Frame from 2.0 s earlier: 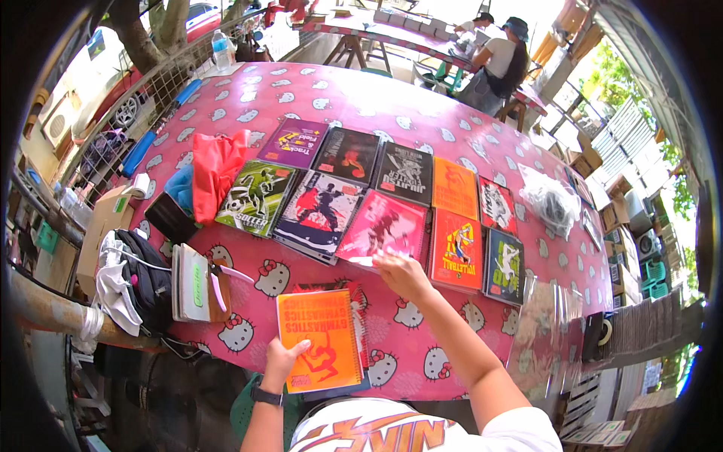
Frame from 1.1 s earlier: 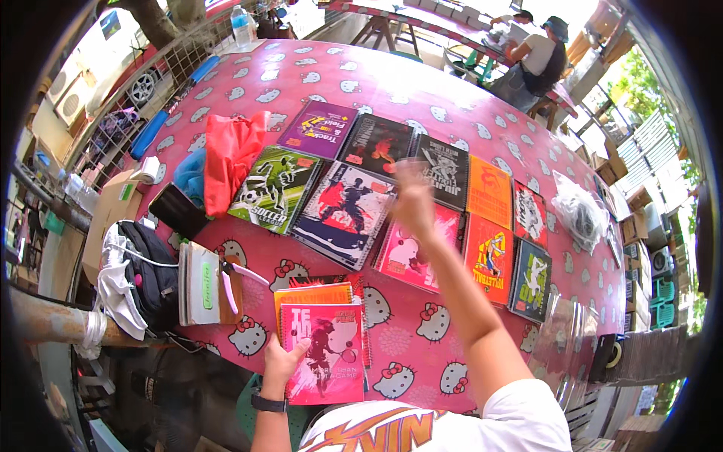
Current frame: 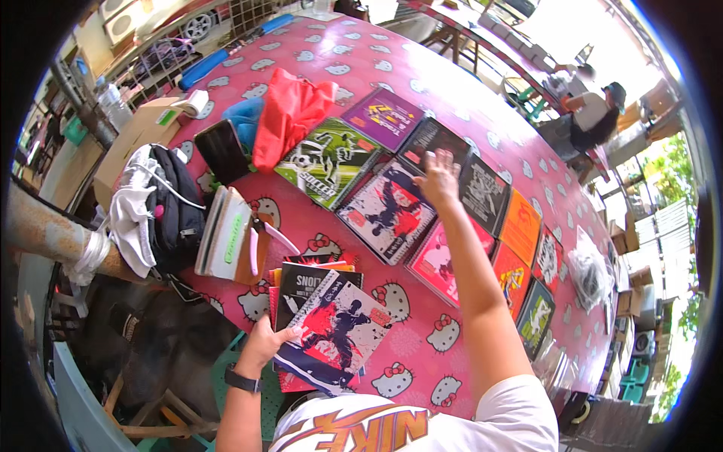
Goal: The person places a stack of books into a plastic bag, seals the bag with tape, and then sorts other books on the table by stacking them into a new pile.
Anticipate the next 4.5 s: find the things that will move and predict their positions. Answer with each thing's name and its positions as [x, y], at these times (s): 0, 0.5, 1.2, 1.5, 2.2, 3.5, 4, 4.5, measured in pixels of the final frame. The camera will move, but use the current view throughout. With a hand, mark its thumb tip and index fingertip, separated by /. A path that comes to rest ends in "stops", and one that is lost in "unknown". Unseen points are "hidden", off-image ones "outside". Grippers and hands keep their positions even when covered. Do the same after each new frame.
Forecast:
stack of spiral notebooks: [316, 325] [318, 330] [316, 327] [315, 326] [312, 328] [361, 320] [531, 425] [550, 411]
navy and white sports notebook: [333, 332] [271, 271] [279, 278] [279, 273] [249, 299] hidden hidden hidden
black notebook with red figure: [435, 147] [312, 310] [314, 335] [309, 332] [315, 373] hidden hidden hidden
green soccer notebook: [328, 162] [328, 162] [329, 178] [336, 181] [305, 301] hidden hidden hidden
purple track and field notebook: [383, 118] [383, 118] [383, 118] [383, 118] [381, 114] [366, 348] hidden hidden
navy and white sports notebook: [387, 211] [387, 211] [387, 211] [387, 211] [400, 224] [413, 228] stops
left hand: [297, 328]/[292, 316] [274, 316]/[283, 317] [290, 341]/[287, 323] [281, 337]/[289, 332] [266, 334]/[287, 320] [343, 349]/[325, 313] [517, 434]/[538, 429] [533, 417]/[545, 392]
right hand: [415, 181]/[423, 168] [347, 216]/[345, 199] [319, 239]/[326, 194] [339, 232]/[341, 204] [386, 134]/[381, 129] [385, 358]/[407, 308] [550, 412]/[539, 393] [549, 425]/[565, 403]

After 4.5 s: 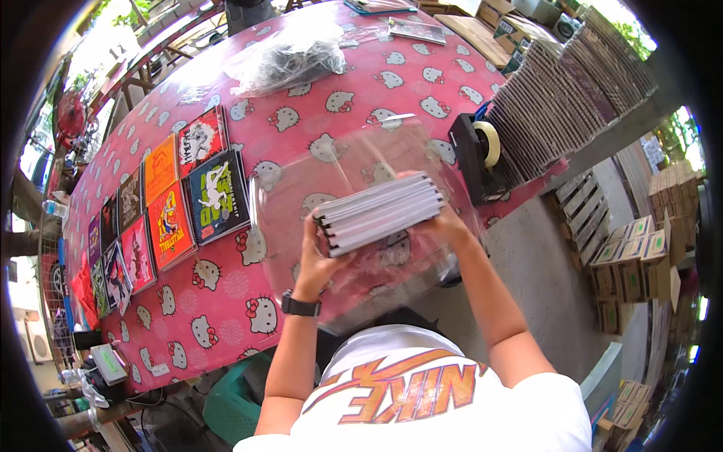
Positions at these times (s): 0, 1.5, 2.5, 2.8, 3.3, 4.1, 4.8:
stack of spiral notebooks: [378, 217] [361, 216] [356, 217] [353, 219] [355, 218] stops
clear plastic wrapping sheet: [361, 220] [362, 212] [357, 224] [347, 224] [343, 226] [352, 217] [353, 221]
left hand: [357, 253]/[330, 214] [344, 213]/[335, 225] [354, 225]/[309, 215] [345, 228]/[312, 211] [339, 221]/[307, 217] [342, 224]/[315, 208] [301, 244]/[277, 224]
right hand: [409, 231]/[398, 181] [442, 187]/[451, 177] [369, 257]/[365, 248] [378, 212]/[387, 203] [368, 222]/[388, 189] [342, 215]/[355, 215] [350, 216]/[360, 215]

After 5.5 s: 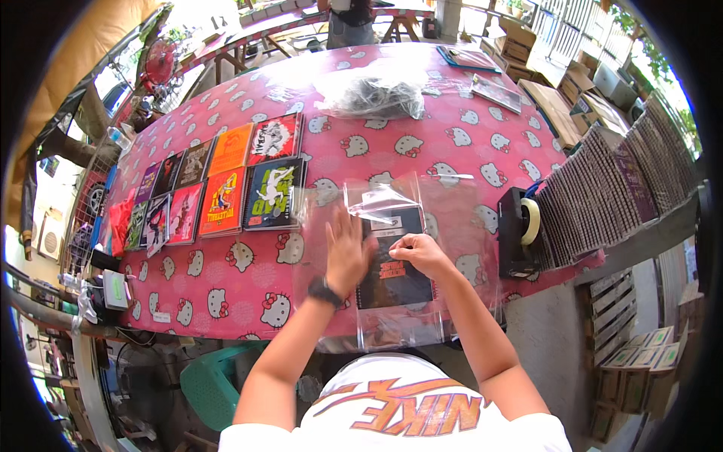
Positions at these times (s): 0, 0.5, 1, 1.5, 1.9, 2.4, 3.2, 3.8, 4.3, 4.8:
stack of spiral notebooks: [392, 258] [392, 258] [392, 258] [392, 258] [392, 258] [392, 258] [388, 221] [387, 253] [378, 248] [387, 244]
purple track and field notebook: hidden hidden hidden hidden hidden hidden [388, 246] [385, 275] [384, 272] [383, 269]
clear plastic wrapping sheet: [390, 260] [392, 259] [391, 260] [393, 259] [393, 259] [393, 259] [388, 220] [388, 242] [381, 233] [387, 232]
piece of clear tape: hidden hidden hidden [534, 268] [529, 287] [399, 237] hidden hidden hidden hidden
left hand: [379, 252]/[363, 220] [364, 267]/[360, 236] [388, 271]/[387, 237] unknown
right hand: [392, 253]/[395, 254] [407, 284]/[396, 241] [383, 286]/[389, 226] [537, 256]/[551, 249] [529, 283]/[542, 277] [396, 250]/[415, 234] [413, 230]/[430, 188] [420, 265]/[436, 230] [413, 272]/[393, 245] [524, 237]/[525, 232]

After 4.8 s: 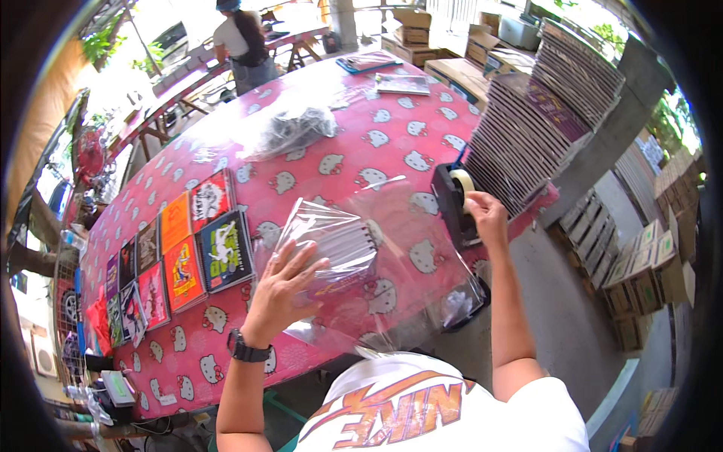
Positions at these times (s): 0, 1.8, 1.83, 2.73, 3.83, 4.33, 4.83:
purple track and field notebook: [339, 286] [341, 282] [340, 284] [338, 286] [345, 275] [352, 275] [355, 274]
piece of clear tape: [465, 198] [325, 214] [321, 216] hidden hidden hidden hidden
left hand: [315, 304]/[327, 263] [317, 279]/[290, 235] [317, 278]/[295, 236] [325, 270]/[308, 234] [309, 236]/[296, 226] [362, 281]/[341, 236] [361, 285]/[340, 235]
right hand: [464, 207]/[464, 202] [329, 223]/[328, 220] [326, 222]/[322, 216] [335, 234]/[327, 215] [318, 226]/[336, 226] [477, 201]/[476, 199] [478, 215]/[483, 217]

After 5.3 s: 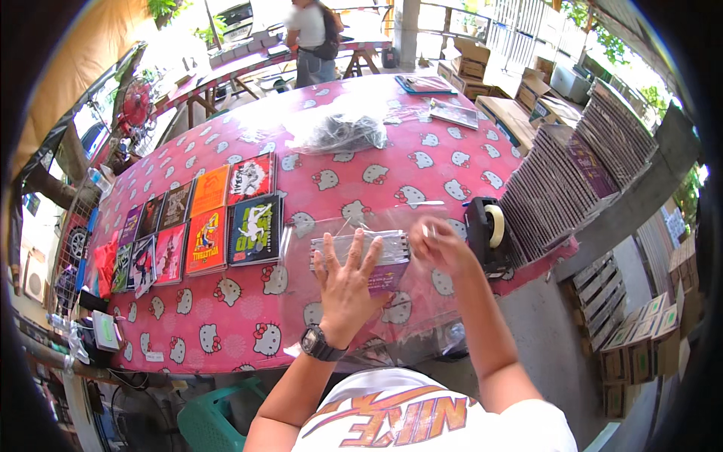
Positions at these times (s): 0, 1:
piece of clear tape: [424, 231] [377, 246]
left hand: [385, 295]/[378, 241] [365, 281]/[354, 234]
right hand: [423, 232]/[420, 241] [390, 275]/[388, 243]

